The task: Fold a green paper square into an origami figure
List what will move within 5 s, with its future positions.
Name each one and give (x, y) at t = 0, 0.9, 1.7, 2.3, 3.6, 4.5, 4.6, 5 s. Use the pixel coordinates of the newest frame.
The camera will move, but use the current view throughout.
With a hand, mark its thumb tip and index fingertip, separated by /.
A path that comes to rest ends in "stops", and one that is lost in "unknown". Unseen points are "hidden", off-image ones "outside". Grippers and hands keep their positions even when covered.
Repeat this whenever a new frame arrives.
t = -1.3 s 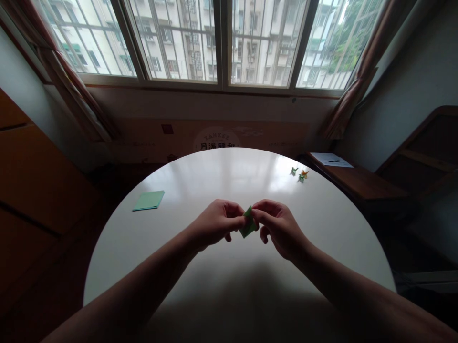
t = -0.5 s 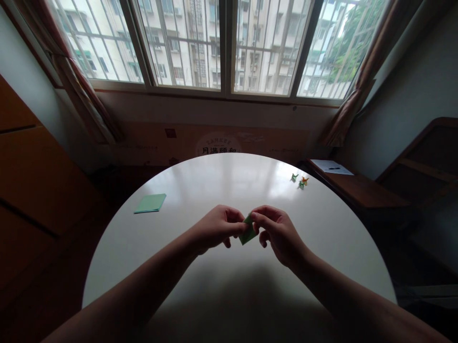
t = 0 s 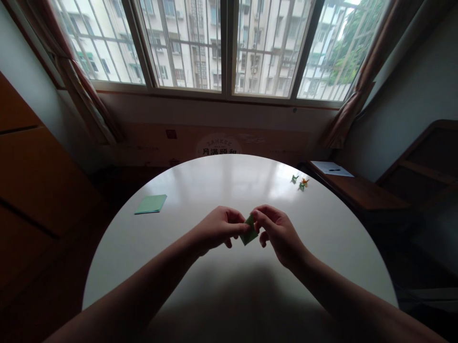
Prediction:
folded green origami paper: (249, 231) (247, 213) (249, 214) (250, 214) (254, 210) (245, 214) (246, 212) (244, 217)
left hand: (252, 230)/(247, 232) (249, 222)/(245, 225) (240, 228)/(241, 228) (240, 226)/(240, 227) (250, 217)/(249, 225) (233, 197)/(231, 203) (233, 194)/(232, 202) (246, 213)/(244, 218)
right hand: (253, 210)/(252, 218) (250, 215)/(250, 217) (248, 222)/(248, 227) (251, 221)/(250, 225) (252, 213)/(251, 217) (246, 221)/(241, 229) (247, 219)/(242, 228) (245, 220)/(243, 225)

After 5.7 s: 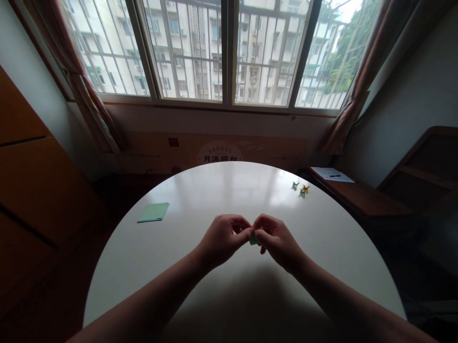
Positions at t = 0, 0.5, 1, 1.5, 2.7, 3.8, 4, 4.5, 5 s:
folded green origami paper: (253, 237) (251, 231) (251, 230) (248, 216) (249, 227) (249, 232) (247, 231) (256, 223) (248, 213)
left hand: (253, 230)/(254, 236) (248, 226)/(249, 230) (246, 225)/(248, 229) (243, 212)/(243, 216) (251, 228)/(250, 231) (246, 237)/(246, 240) (246, 235)/(244, 239) (237, 216)/(238, 219) (247, 213)/(245, 219)
right hand: (255, 234)/(254, 234) (255, 233)/(255, 234) (255, 235)/(254, 236) (246, 234)/(245, 227) (250, 231)/(250, 233) (250, 237)/(251, 241) (251, 235)/(252, 240) (261, 224)/(261, 226) (253, 222)/(252, 222)

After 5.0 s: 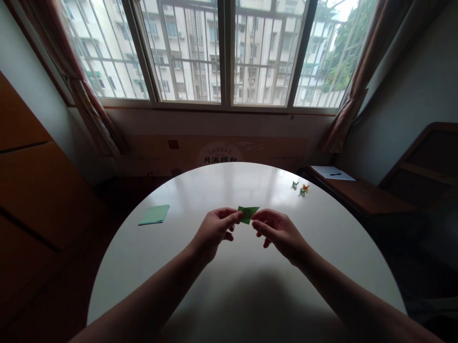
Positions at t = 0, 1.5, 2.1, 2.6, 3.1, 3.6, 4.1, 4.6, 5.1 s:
folded green origami paper: (247, 214) (245, 236) (254, 219) (247, 219) (250, 228) (250, 231) (250, 233) (248, 228) (250, 229)
left hand: (246, 214)/(244, 220) (246, 217)/(243, 223) (256, 229)/(256, 233) (253, 222)/(255, 231) (253, 228)/(253, 236) (250, 225)/(251, 234) (253, 227)/(254, 233) (249, 225)/(251, 228) (250, 226)/(252, 234)
right hand: (252, 223)/(251, 223) (244, 237)/(246, 244) (254, 222)/(258, 223) (248, 230)/(249, 228) (252, 224)/(253, 225) (252, 230)/(252, 228) (254, 232)/(249, 230) (251, 231)/(254, 224) (253, 231)/(252, 225)

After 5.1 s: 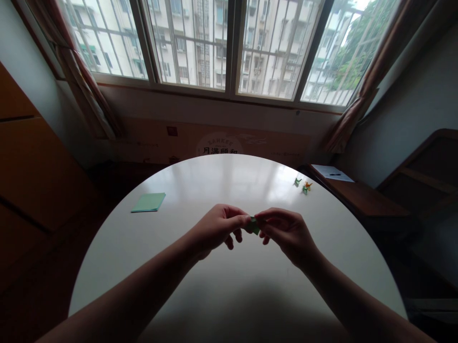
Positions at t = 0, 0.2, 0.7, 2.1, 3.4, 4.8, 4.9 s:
folded green origami paper: (253, 225) (252, 224) (252, 227) (251, 241) (257, 252) (258, 257) (259, 257)
left hand: (254, 221)/(255, 229) (252, 215)/(256, 228) (256, 222)/(256, 227) (255, 243)/(251, 250) (249, 302)/(266, 274) (250, 297)/(264, 284) (249, 296)/(262, 288)
right hand: (257, 226)/(255, 221) (258, 226)/(257, 220) (254, 228)/(254, 223) (257, 246)/(255, 247) (265, 257)/(261, 259) stops

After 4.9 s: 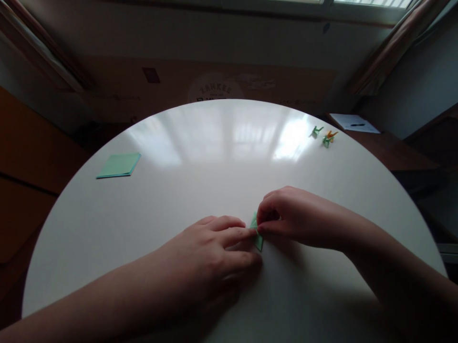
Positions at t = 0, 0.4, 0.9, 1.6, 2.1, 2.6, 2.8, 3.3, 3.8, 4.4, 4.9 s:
folded green origami paper: (257, 232) (256, 229) (256, 227) (255, 225) (257, 230) (254, 227) (252, 224) (247, 232) (243, 229) (242, 233) (246, 237)
left hand: (242, 284)/(260, 273) (245, 278)/(269, 257) (244, 280)/(267, 254) (245, 280)/(268, 250) (246, 286)/(266, 255) (250, 293)/(267, 251) (256, 303)/(266, 248) (266, 300)/(262, 244) (267, 307)/(257, 245) (266, 307)/(257, 243) (266, 313)/(259, 245)
right hand: (263, 229)/(261, 235) (264, 228)/(262, 235) (264, 229)/(262, 235) (262, 228)/(266, 232) (268, 230)/(274, 229) (268, 230)/(277, 232) (267, 234)/(275, 235) (261, 216)/(266, 218) (260, 227)/(263, 242) (261, 232)/(268, 248) (265, 236)/(274, 251)

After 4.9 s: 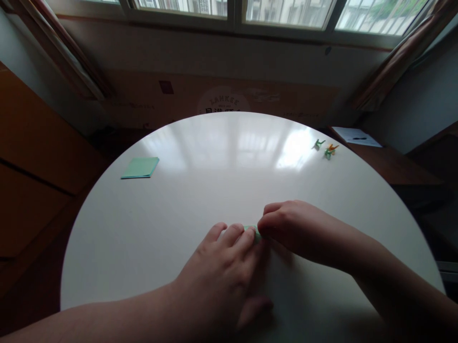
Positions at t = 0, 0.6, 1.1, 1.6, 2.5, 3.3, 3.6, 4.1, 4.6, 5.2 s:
left hand: (271, 300)/(265, 241) (274, 304)/(265, 242) (268, 285)/(260, 237) (265, 279)/(256, 256) (250, 239)/(257, 240) (246, 236)/(252, 235) (254, 243)/(251, 235) (243, 221)/(244, 223) (235, 221)/(238, 216) (225, 198)/(232, 197)
right hand: (270, 233)/(279, 247) (284, 227)/(289, 241) (276, 232)/(272, 232) (275, 246)/(280, 241) (273, 237)/(258, 230) (266, 237)/(258, 237) (270, 238)/(258, 235) (268, 238)/(258, 237) (261, 235)/(245, 222) (252, 226)/(248, 222)

